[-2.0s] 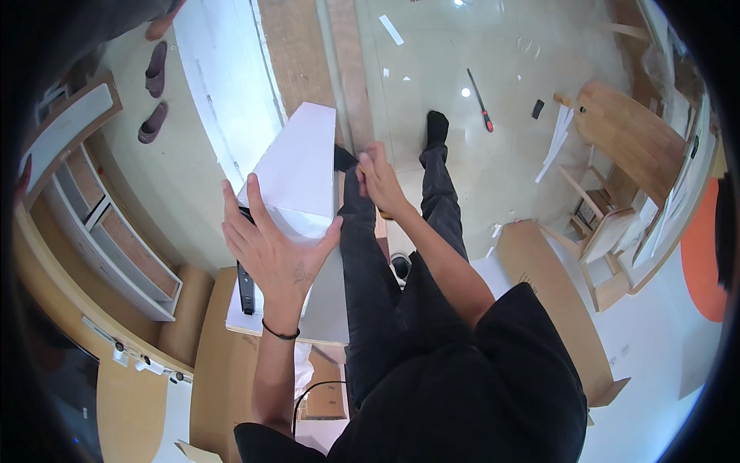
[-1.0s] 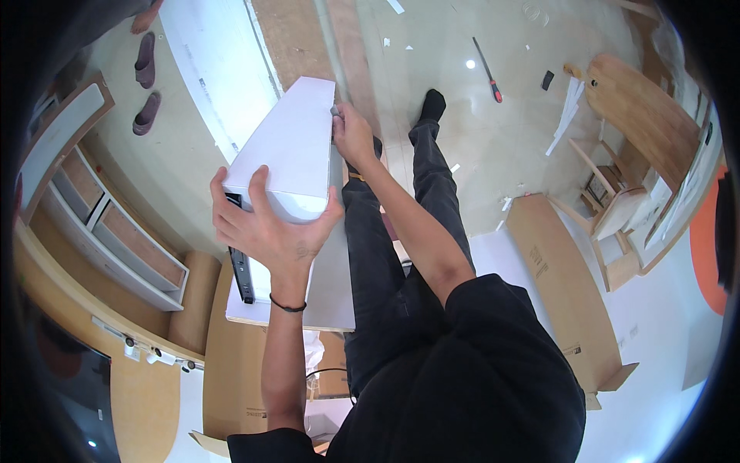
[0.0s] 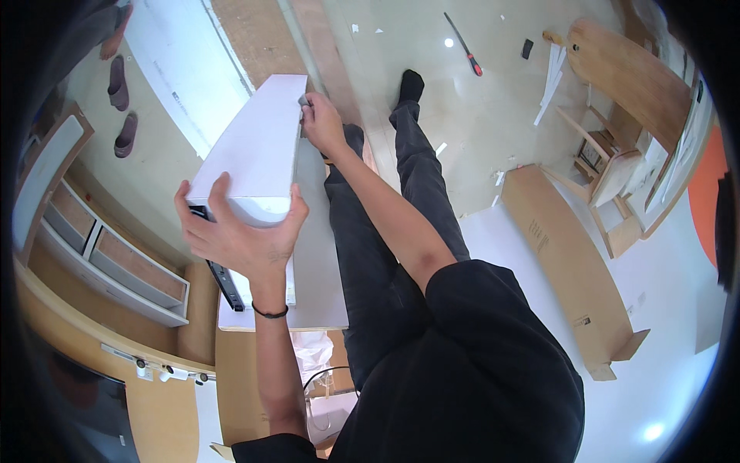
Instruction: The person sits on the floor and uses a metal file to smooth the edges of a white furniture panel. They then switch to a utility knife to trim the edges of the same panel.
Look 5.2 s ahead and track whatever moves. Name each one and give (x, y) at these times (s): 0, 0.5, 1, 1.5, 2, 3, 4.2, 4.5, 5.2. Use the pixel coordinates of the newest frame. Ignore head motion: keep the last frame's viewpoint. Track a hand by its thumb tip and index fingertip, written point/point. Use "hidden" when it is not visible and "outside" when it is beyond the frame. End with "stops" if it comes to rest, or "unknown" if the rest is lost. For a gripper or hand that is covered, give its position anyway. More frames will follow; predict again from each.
black and yellow utility knife: (312, 130) (310, 162) (309, 159) (303, 111) (316, 116) (333, 136) (341, 150) (343, 154) (349, 166)
left hand: (286, 188)/(224, 176) (274, 193)/(216, 178) (266, 196)/(209, 183) (273, 193)/(215, 182) (293, 197)/(230, 175) (300, 191)/(237, 176) stops
right hand: (304, 106)/(305, 100) (301, 123)/(296, 114) (313, 118)/(302, 114) (297, 109)/(295, 104) (306, 106)/(306, 103) (312, 106)/(309, 105) (315, 118)/(314, 115) (314, 121)/(313, 117) (316, 131)/(314, 126)

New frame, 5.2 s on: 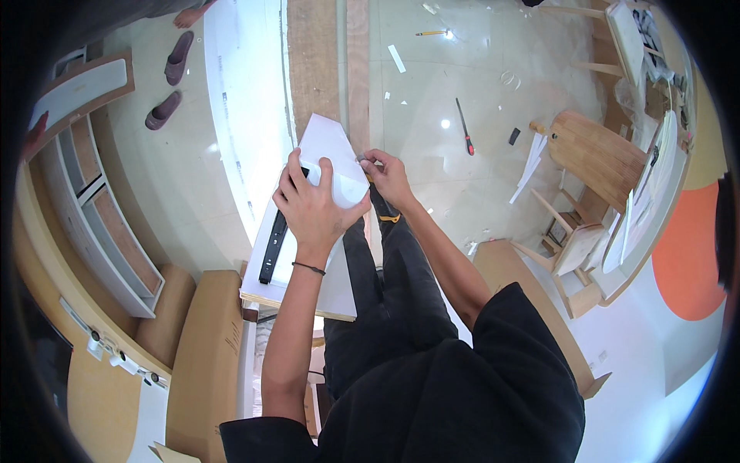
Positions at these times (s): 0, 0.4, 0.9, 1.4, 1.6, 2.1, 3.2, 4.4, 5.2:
black and yellow utility knife: (378, 194) (383, 201) (387, 207) (388, 209) (390, 212) (398, 188) (344, 150) (360, 171) (377, 201)
right hand: (362, 162)/(360, 159) (367, 167)/(365, 165) (370, 173)/(367, 170) (371, 176)/(368, 174) (381, 176)/(379, 172) (383, 152)/(392, 152) (340, 147)/(340, 144) (356, 156)/(354, 154) (364, 168)/(364, 165)

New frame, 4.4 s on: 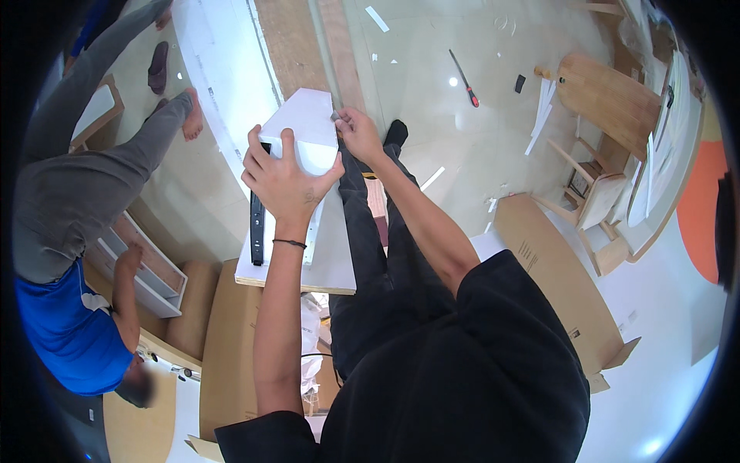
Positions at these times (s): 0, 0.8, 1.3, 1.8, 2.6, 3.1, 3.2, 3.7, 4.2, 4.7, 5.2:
black and yellow utility knife: (346, 137) (364, 165) (366, 169) (354, 145) (342, 138) (342, 129) (343, 129) (346, 134) (347, 135) (354, 150) (359, 159)
right hand: (339, 122)/(336, 120) (344, 133)/(344, 129) (350, 143)/(348, 138) (342, 116)/(341, 111) (335, 119)/(334, 117) (335, 116)/(337, 114) (335, 116)/(337, 112) (340, 119)/(339, 116) (340, 121)/(339, 117) (342, 129)/(341, 124) (346, 136)/(344, 131)

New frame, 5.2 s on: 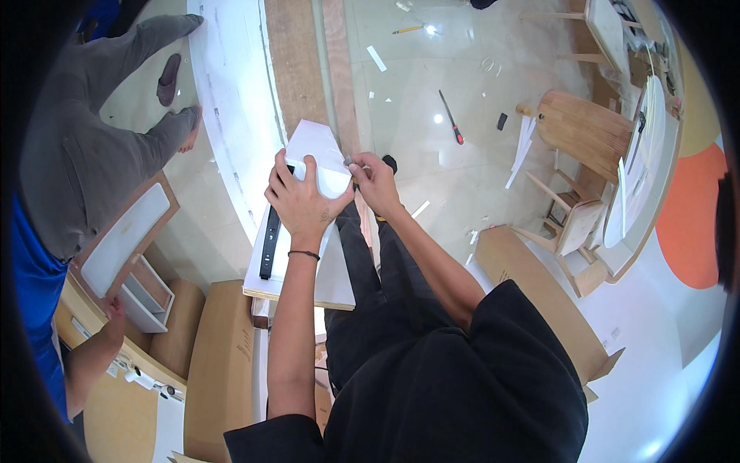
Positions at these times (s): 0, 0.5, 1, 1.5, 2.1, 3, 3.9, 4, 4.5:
black and yellow utility knife: (362, 188) (363, 190) (383, 204) (349, 176) (331, 155) (347, 165) (363, 195) (363, 198) (345, 170)
right hand: (352, 167)/(350, 162) (354, 170)/(352, 166) (372, 173)/(370, 167) (343, 154)/(342, 149) (330, 146)/(330, 145) (342, 151)/(342, 147) (353, 172)/(352, 168) (356, 178)/(355, 174) (341, 145)/(340, 143)

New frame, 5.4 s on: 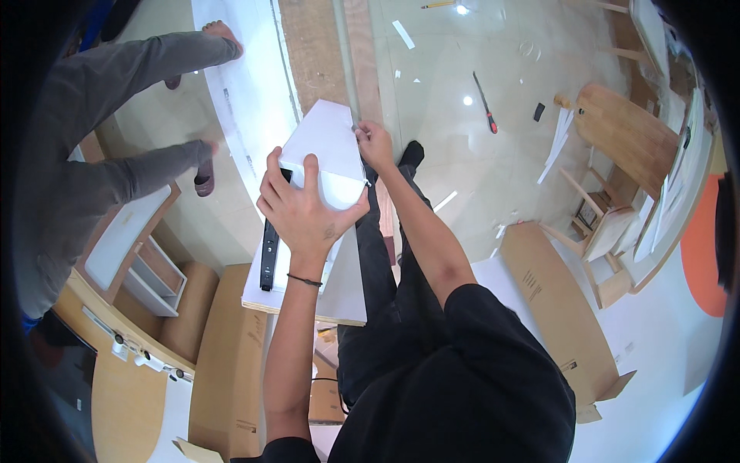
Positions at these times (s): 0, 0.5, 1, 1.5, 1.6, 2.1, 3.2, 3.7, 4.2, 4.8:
black and yellow utility knife: (362, 144) (367, 153) (379, 178) (385, 196) (385, 201) (456, 272) (468, 242) (456, 106) (457, 114) (457, 114)
left hand: (356, 189)/(313, 160) (357, 186)/(314, 160) (360, 186)/(315, 161) (357, 186)/(314, 158) (358, 187)/(313, 157) (350, 183)/(338, 162) (393, 96)/(384, 65) (311, 196)/(297, 184) (339, 181)/(310, 166) (328, 185)/(294, 153)
right hand: (356, 131)/(358, 126) (358, 138)/(359, 133) (365, 147)/(364, 143) (369, 162)/(368, 157) (372, 168)/(371, 163) (457, 228)/(454, 227) (464, 213)/(468, 212) (451, 111)/(457, 102) (475, 98)/(488, 92) (482, 99)/(488, 96)

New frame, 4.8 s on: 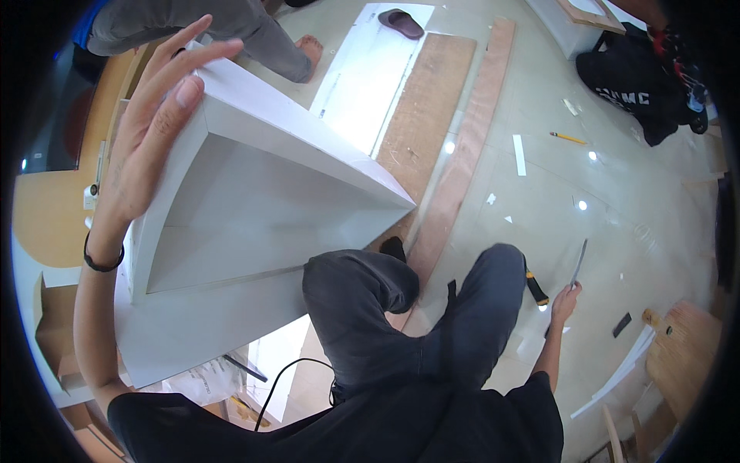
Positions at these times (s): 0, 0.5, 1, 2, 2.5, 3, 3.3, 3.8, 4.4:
metal file with red and black handle: (572, 284) (406, 212) (370, 195) (377, 200) (372, 210) (395, 198) (393, 198) (379, 223) (382, 222)
left hand: (207, 106)/(224, 52) (221, 118)/(221, 74) (216, 121)/(223, 64) (217, 104)/(225, 54) (209, 110)/(221, 53) (208, 111)/(221, 58) (206, 113)/(224, 58) (205, 148)/(235, 72) (199, 147)/(228, 72)
right hand: (570, 284)/(577, 284) (411, 241)/(404, 227) (379, 227)/(375, 225) (381, 224)/(381, 230) (379, 225)/(376, 232) (390, 217)/(392, 223) (391, 217)/(391, 223) (380, 233)/(381, 237) (382, 232)/(383, 237)

